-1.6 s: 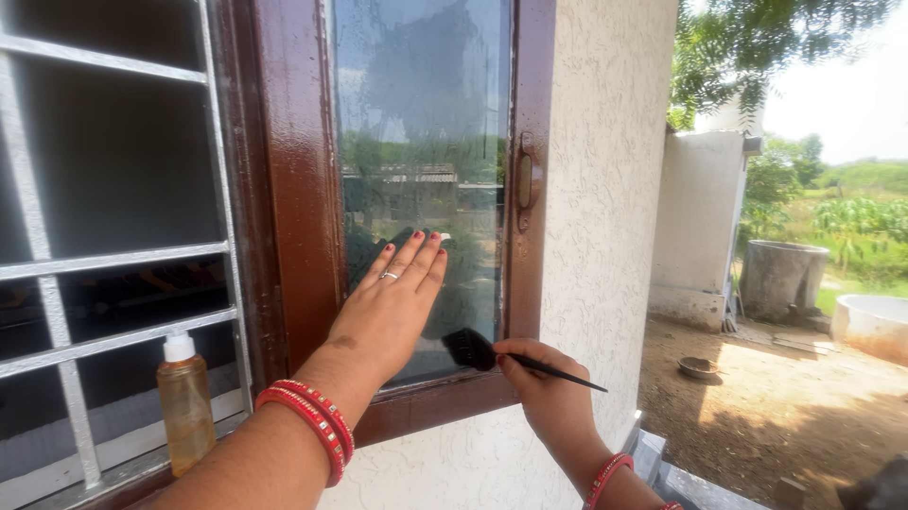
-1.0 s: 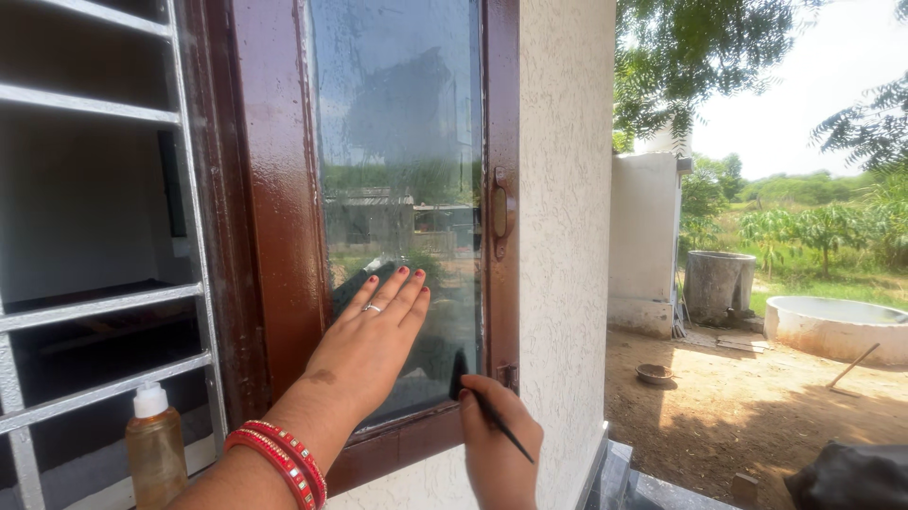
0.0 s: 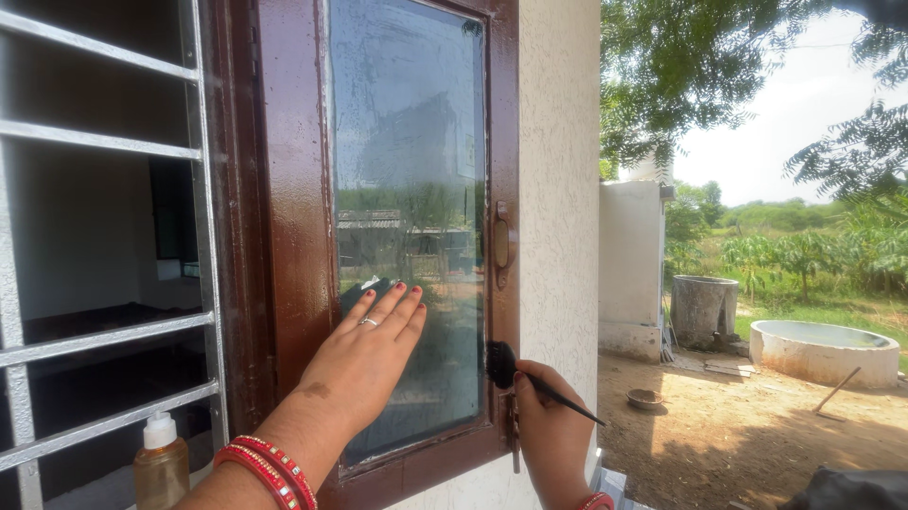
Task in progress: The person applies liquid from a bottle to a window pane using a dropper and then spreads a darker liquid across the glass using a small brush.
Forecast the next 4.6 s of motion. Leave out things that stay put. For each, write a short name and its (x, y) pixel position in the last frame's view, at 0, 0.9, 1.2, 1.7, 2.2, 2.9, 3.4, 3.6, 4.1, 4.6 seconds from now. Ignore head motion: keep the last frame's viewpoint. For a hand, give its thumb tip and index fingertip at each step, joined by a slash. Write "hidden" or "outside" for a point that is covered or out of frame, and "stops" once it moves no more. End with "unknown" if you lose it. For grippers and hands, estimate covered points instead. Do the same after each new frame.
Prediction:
black tint brush: (533, 382) (496, 369) (524, 355) (448, 387) (525, 338) (508, 363) (489, 353) (469, 321) (446, 233) (518, 153)
brown wooden window shutter with glass pane: (406, 215) (422, 239) (416, 238) (423, 244) (427, 243) (422, 240) (425, 252) (427, 253) (421, 252) (407, 220)
left hand: (378, 348)/(419, 304) (373, 342)/(414, 290) (361, 340)/(415, 289) (363, 342)/(404, 287) (360, 345)/(408, 290) (402, 328)/(428, 280) (388, 323)/(421, 272) (370, 327)/(406, 272) (354, 309)/(381, 257) (362, 246)/(393, 199)
right hand: (516, 382)/(512, 370) (486, 367)/(483, 355) (513, 355)/(511, 341) (430, 380)/(429, 362) (518, 337)/(513, 325) (508, 366)/(493, 356) (485, 363)/(478, 359) (469, 328)/(459, 323) (444, 238)/(433, 229) (512, 158)/(505, 150)

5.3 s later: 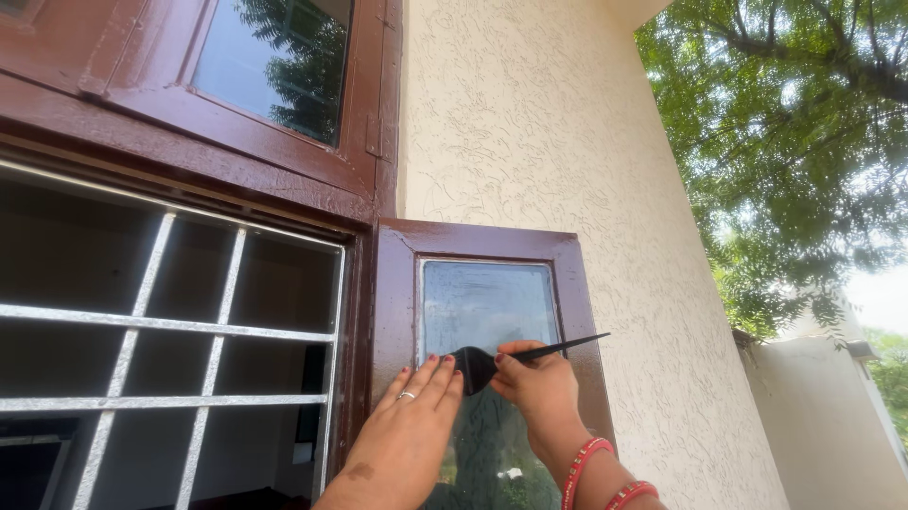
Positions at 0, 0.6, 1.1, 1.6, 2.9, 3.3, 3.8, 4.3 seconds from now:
black tint brush: (516, 357) (485, 335) (489, 422) (556, 474) (728, 476) (740, 458) (668, 437) (489, 439)
brown wooden window shutter with glass pane: (495, 432) (497, 430) (490, 439) (478, 438) (471, 451) (469, 450) (487, 472) outside
left hand: (428, 422)/(454, 371) (399, 420)/(418, 373) (393, 441)/(418, 396) (425, 476)/(454, 423) (578, 458)/(558, 446) (554, 458)/(531, 437) (527, 376)/(410, 390) (367, 485)/(251, 255)
right hand: (501, 356)/(500, 352) (477, 333)/(476, 329) (477, 420)/(475, 415) (551, 477)/(548, 469) (727, 468)/(722, 467) (736, 447)/(729, 447) (673, 423)/(657, 421) (496, 436)/(482, 431)

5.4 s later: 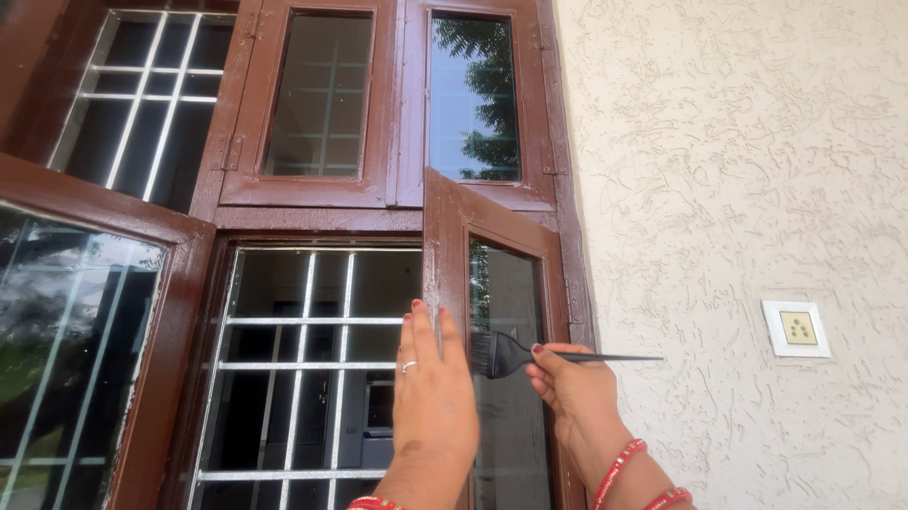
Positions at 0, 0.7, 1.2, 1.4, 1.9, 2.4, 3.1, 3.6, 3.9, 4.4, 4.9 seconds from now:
black tint brush: (546, 356) (535, 334) (536, 307) (552, 316) (531, 282) (532, 259) (521, 300) (525, 413) (520, 471) (497, 389) (498, 452)
brown wooden window shutter with glass pane: (502, 418) (505, 383) (501, 369) (499, 364) (497, 346) (500, 327) (497, 351) (501, 397) (496, 410) (493, 417) (483, 421)
left hand: (445, 388)/(439, 304) (471, 364)/(470, 308) (461, 363)/(460, 308) (465, 358)/(459, 313) (460, 346)/(456, 304) (472, 314)/(465, 282) (465, 340)/(460, 305) (448, 410)/(453, 356) (432, 443)/(439, 382) (425, 457)/(423, 400) (404, 463)/(425, 393)
right hand: (539, 350)/(547, 349) (542, 329)/(538, 328) (543, 299)/(534, 299) (554, 307)/(547, 307) (539, 273)/(536, 273) (538, 250)/(532, 253) (520, 301)/(519, 293) (518, 421)/(510, 408) (521, 477)/(511, 467) (494, 398)/(486, 388) (496, 465)/(488, 440)

